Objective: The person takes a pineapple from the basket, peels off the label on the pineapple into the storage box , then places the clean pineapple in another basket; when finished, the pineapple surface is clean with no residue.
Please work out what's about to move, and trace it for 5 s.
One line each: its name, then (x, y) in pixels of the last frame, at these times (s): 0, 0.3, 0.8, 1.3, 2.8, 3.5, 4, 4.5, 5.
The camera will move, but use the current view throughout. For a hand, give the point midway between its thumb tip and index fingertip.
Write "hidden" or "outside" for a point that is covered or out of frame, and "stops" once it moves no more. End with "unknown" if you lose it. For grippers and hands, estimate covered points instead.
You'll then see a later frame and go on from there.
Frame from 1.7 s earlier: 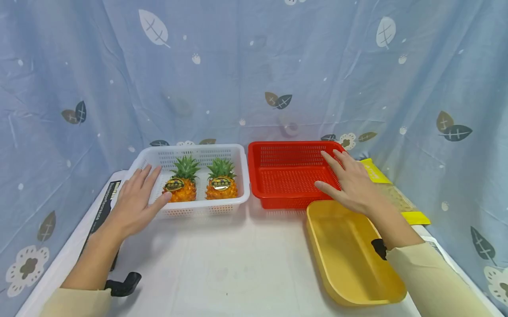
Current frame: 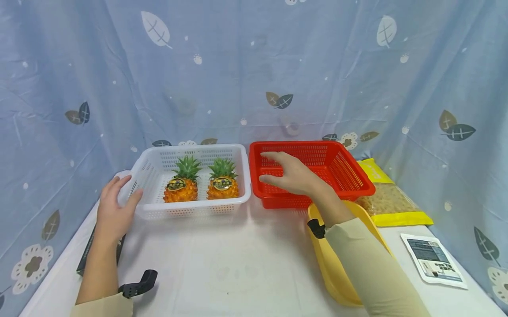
left hand: (131, 183) (126, 185) (121, 187) stops
right hand: (263, 167) (254, 168) (236, 172) (228, 172) (216, 183) (218, 187) stops

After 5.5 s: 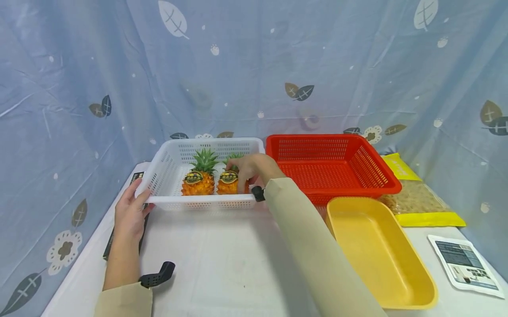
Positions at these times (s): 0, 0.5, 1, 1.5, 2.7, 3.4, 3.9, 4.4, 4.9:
small orange pineapple: (230, 178) (230, 178) (230, 178) (230, 177) (234, 170) (238, 165) (246, 169) (252, 177) (261, 196)
black and gold oval label: (228, 177) (228, 177) (228, 177) (228, 177) (234, 164) (242, 162) (254, 167) (261, 178) (275, 206)
right hand: (232, 183) (228, 181) (228, 183) (228, 183) (231, 174) (237, 171) (245, 174) (253, 184) (263, 206)

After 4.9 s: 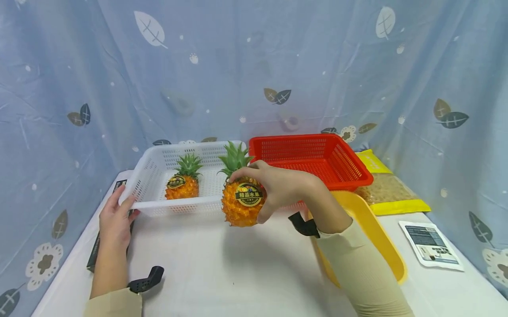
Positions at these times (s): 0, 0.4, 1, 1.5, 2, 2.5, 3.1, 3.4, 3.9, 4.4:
small orange pineapple: (241, 192) (248, 207) (258, 229) (261, 242) (265, 251) (266, 257) stops
black and gold oval label: (248, 195) (254, 210) (265, 234) (269, 247) (272, 257) (272, 264) stops
right hand: (246, 203) (251, 220) (261, 243) (264, 256) (268, 266) (269, 272) (268, 270) stops

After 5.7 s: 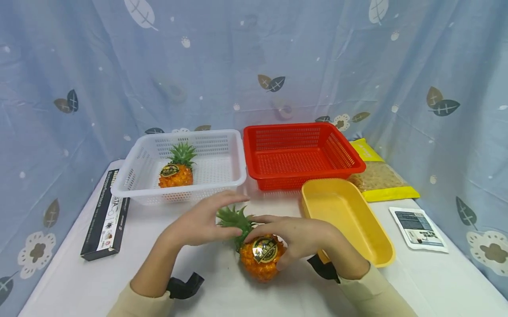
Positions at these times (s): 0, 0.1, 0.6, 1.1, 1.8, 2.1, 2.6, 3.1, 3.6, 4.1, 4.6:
black and gold oval label: (264, 251) (264, 251) (265, 243) (266, 238) (266, 238) (265, 237) (264, 238) (264, 237) (264, 239) (265, 241) (275, 231)
left hand: (245, 216) (251, 222) (247, 236) (250, 245) (251, 246) (250, 246) stops
right hand: (264, 256) (266, 255) (265, 249) (262, 229) (270, 230) (270, 231) (271, 231) (272, 229) (270, 229) (271, 230) (281, 221)

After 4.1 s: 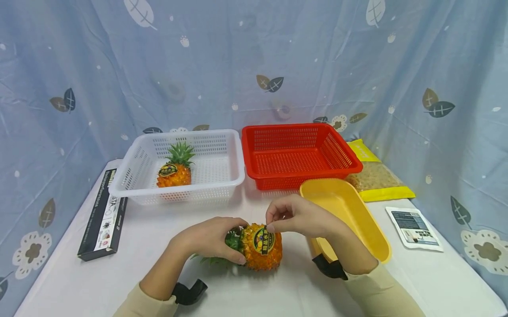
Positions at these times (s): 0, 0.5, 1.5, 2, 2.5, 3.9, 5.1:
black and gold oval label: (264, 240) (274, 231) (310, 205) (317, 204) (316, 207) stops
right hand: (270, 230) (280, 221) (316, 198) (321, 198) (319, 201) (316, 202) (314, 203)

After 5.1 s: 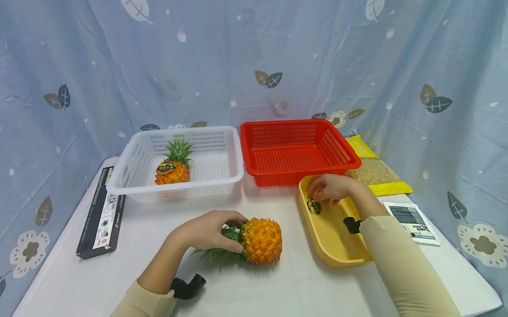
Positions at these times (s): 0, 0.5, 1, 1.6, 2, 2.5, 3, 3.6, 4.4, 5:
small orange pineapple: (248, 241) (248, 241) (247, 241) (247, 241) (247, 241) (247, 240) (248, 240) (248, 240) (252, 235) (256, 219)
left hand: (246, 237) (246, 237) (246, 238) (246, 238) (246, 237) (245, 237) (245, 237) (242, 236) (234, 219) (204, 193)
right hand: (314, 200) (309, 199) (291, 198) (267, 214) (258, 226) (256, 235) (257, 238) unknown

